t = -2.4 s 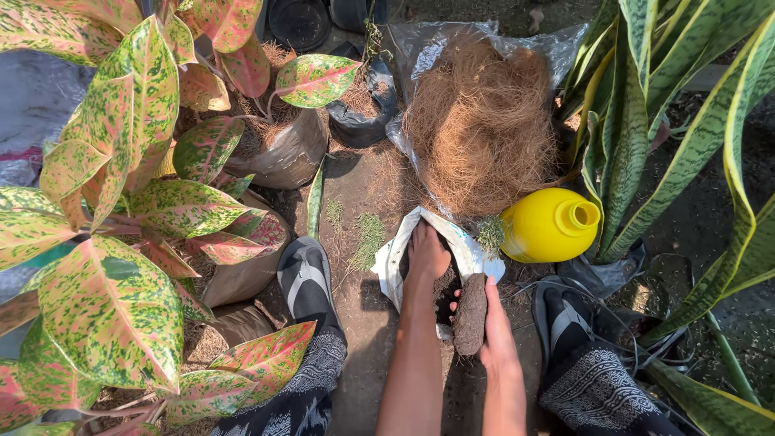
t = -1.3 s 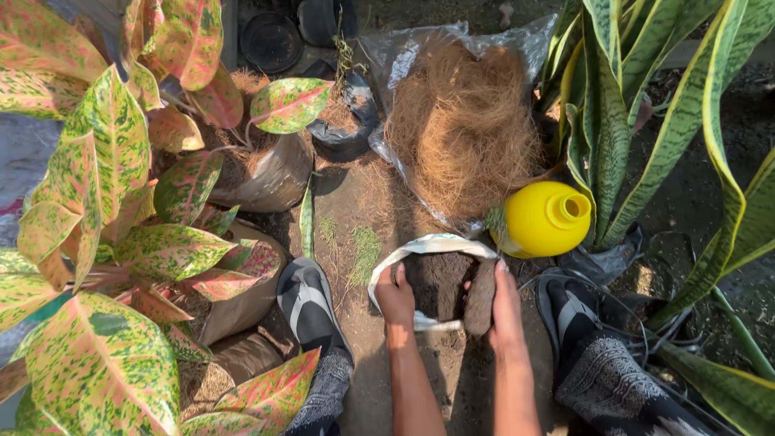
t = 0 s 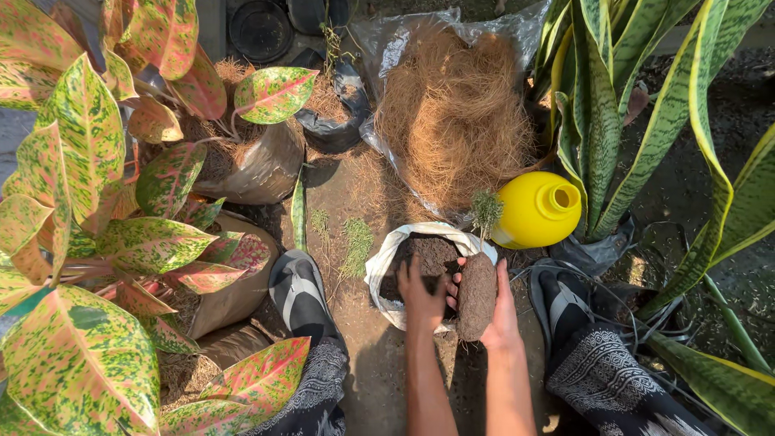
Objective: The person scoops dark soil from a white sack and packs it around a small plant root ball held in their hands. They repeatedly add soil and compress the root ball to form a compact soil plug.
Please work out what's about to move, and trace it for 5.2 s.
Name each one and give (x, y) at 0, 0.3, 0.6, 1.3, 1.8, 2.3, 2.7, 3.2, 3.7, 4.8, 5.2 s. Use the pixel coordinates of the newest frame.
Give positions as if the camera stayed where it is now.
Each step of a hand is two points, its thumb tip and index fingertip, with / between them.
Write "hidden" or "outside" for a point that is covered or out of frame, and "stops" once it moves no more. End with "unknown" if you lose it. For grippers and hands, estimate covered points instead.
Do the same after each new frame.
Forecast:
small plant with soil root ball: (477, 294) (478, 297) (475, 294) (470, 285) (469, 283) (459, 265) (459, 279) (446, 279) (453, 276) (445, 274) (442, 284)
left hand: (438, 293)/(415, 256) (443, 283)/(419, 265) (426, 279)/(422, 272) (413, 282)/(411, 270) (411, 278)/(422, 261) (452, 274)/(437, 253) (410, 267)/(415, 249) (419, 265)/(425, 258) (428, 266)/(434, 252) (420, 265)/(430, 271) (402, 269)/(413, 252)
right hand: (504, 260)/(463, 261) (506, 264)/(464, 265) (508, 263)/(467, 265) (500, 265)/(465, 262) (497, 260)/(459, 257) (483, 248)/(454, 247) (486, 256)/(452, 252) (469, 266)/(443, 261) (477, 265)/(449, 259) (472, 263)/(449, 253) (465, 262)/(434, 259)

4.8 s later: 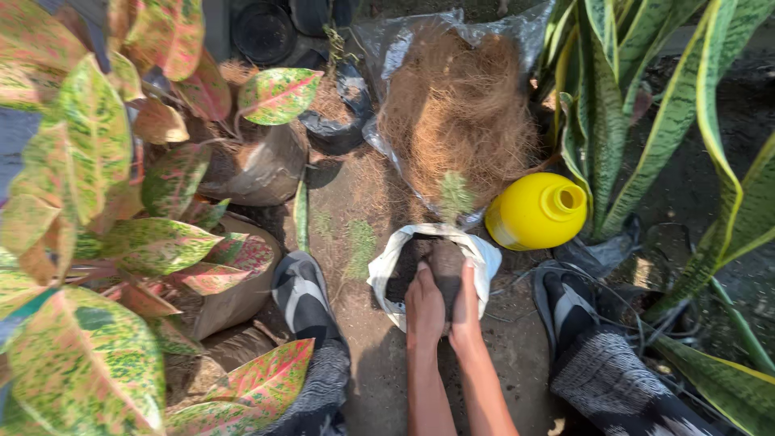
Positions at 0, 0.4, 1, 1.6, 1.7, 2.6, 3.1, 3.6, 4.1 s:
small plant with soil root ball: (447, 274) (444, 284) (436, 289) (452, 294) (450, 295) (437, 298) (441, 288) stops
left hand: (421, 264)/(431, 270) (404, 269)/(415, 252) (390, 278)/(415, 271) (413, 277)/(434, 271) (409, 278)/(431, 270) (408, 269)/(439, 270) (427, 270)/(443, 269) (419, 265)/(445, 276) (438, 271)/(445, 268)
right hand: (474, 262)/(450, 253) (467, 262)/(436, 259) (474, 253)/(454, 243) (481, 259)/(470, 264) (477, 259)/(467, 264) (454, 250)/(426, 250) (470, 264)/(449, 252) (474, 270)/(455, 257) (470, 268)/(457, 254)

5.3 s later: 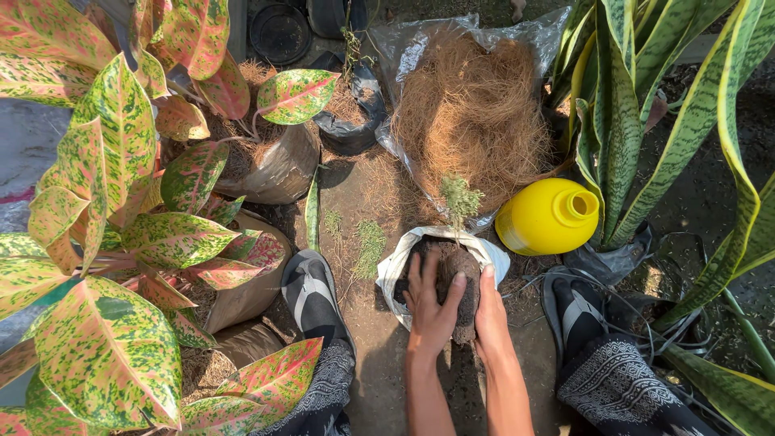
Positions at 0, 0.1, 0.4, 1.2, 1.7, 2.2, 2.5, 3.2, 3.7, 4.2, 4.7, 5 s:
small plant with soil root ball: (459, 289) (458, 291) (455, 287) (439, 287) (441, 290) (436, 289) (438, 290) (436, 286) (458, 293) (437, 294) (438, 294) (443, 294)
left hand: (461, 279)/(431, 251) (446, 273)/(426, 247) (433, 268)/(431, 253) (450, 284)/(444, 265) (427, 271)/(421, 255) (407, 272)/(442, 253) (433, 274)/(451, 259) (443, 269)/(444, 263) (413, 266)/(435, 265) (418, 276)/(444, 267) (411, 268)/(419, 252) (434, 268)/(435, 252)
right hand: (491, 269)/(465, 262) (485, 269)/(467, 263) (477, 269)/(444, 272) (480, 275)/(467, 252) (467, 275)/(457, 258) (440, 286)/(444, 263) (447, 286)/(470, 253) (472, 273)/(470, 254) (463, 269)/(456, 265) (449, 278)/(461, 257) (489, 286)/(461, 268) (475, 284)/(449, 270)

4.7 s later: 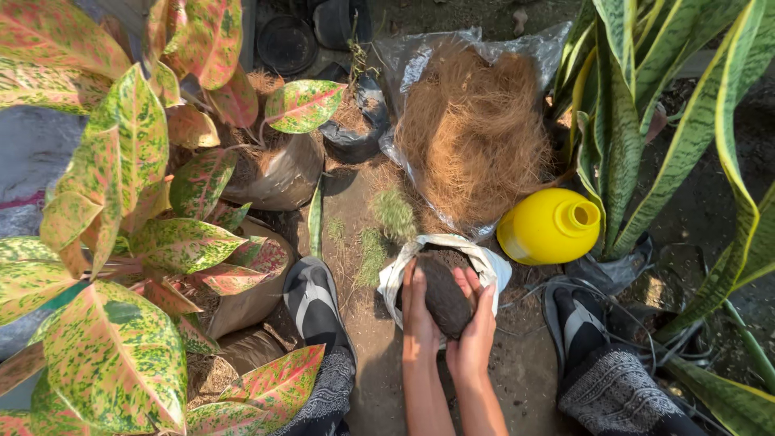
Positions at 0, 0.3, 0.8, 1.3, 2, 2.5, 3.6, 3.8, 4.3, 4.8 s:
small plant with soil root ball: (443, 297) (448, 297) (470, 296) (466, 294) (438, 287) (447, 297) (445, 304) (443, 301) (448, 301) (456, 290)
left hand: (416, 270)/(425, 254) (440, 270)/(440, 255) (466, 270)/(467, 261) (461, 268)/(463, 259) (420, 278)/(432, 254) (456, 281)/(450, 266) (422, 285)/(451, 279) (445, 290)/(452, 271) (450, 278)/(455, 275) (460, 279)/(459, 264)
right hand: (494, 290)/(466, 271) (480, 287)/(454, 273) (502, 279)/(478, 263) (500, 277)/(478, 266) (471, 278)/(455, 263) (484, 276)/(455, 265) (464, 278)/(463, 263) (482, 280)/(497, 259) (509, 279)/(485, 264) (509, 282)/(478, 270)

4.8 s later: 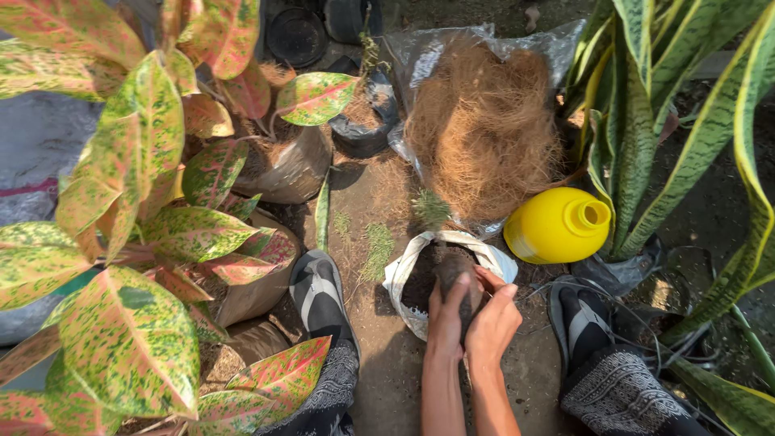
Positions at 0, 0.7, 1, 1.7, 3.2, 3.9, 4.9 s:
small plant with soil root ball: (458, 291) (438, 298) (456, 289) (445, 305) (442, 306) (448, 305) (453, 297)
left hand: (461, 280)/(461, 266) (412, 283)/(433, 277) (411, 279)/(431, 265) (405, 280)/(444, 258) (442, 283)/(450, 283) (434, 277)/(456, 282) (445, 278)/(444, 262)
right hand: (511, 284)/(480, 271) (481, 268)/(461, 254) (453, 283)/(461, 264) (436, 302)/(442, 282) (489, 279)/(475, 268) (489, 278)/(474, 268) (501, 278)/(474, 269)

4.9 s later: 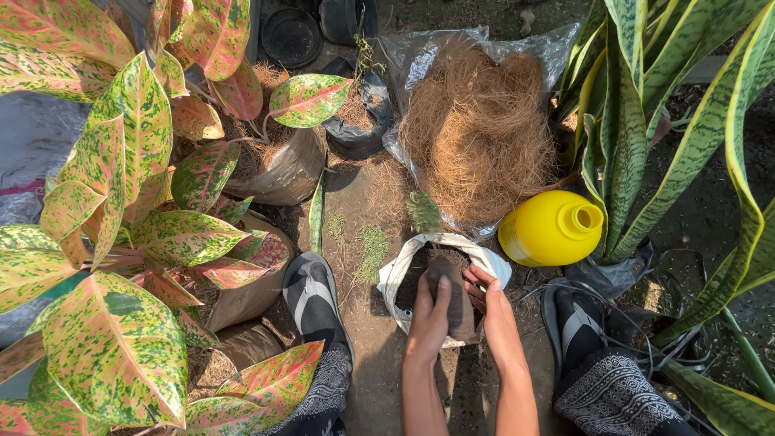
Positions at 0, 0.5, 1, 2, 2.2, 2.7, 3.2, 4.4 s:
small plant with soil root ball: (451, 298) (477, 313) (459, 299) (483, 319) (490, 322) (493, 314) (446, 303) (481, 310)
left hand: (443, 278)/(442, 263) (432, 271)/(436, 266) (436, 280)/(454, 291) (487, 310)/(491, 317) (490, 308)/(497, 316) (473, 305)/(487, 314) (393, 296)/(409, 293) (462, 321)/(486, 326)
right hand: (499, 279)/(472, 269) (483, 281)/(474, 283) (507, 271)/(479, 263) (487, 282)/(481, 286) (495, 288)/(493, 296) (502, 284)/(496, 290) (495, 268)/(460, 271) (484, 269)/(482, 283)

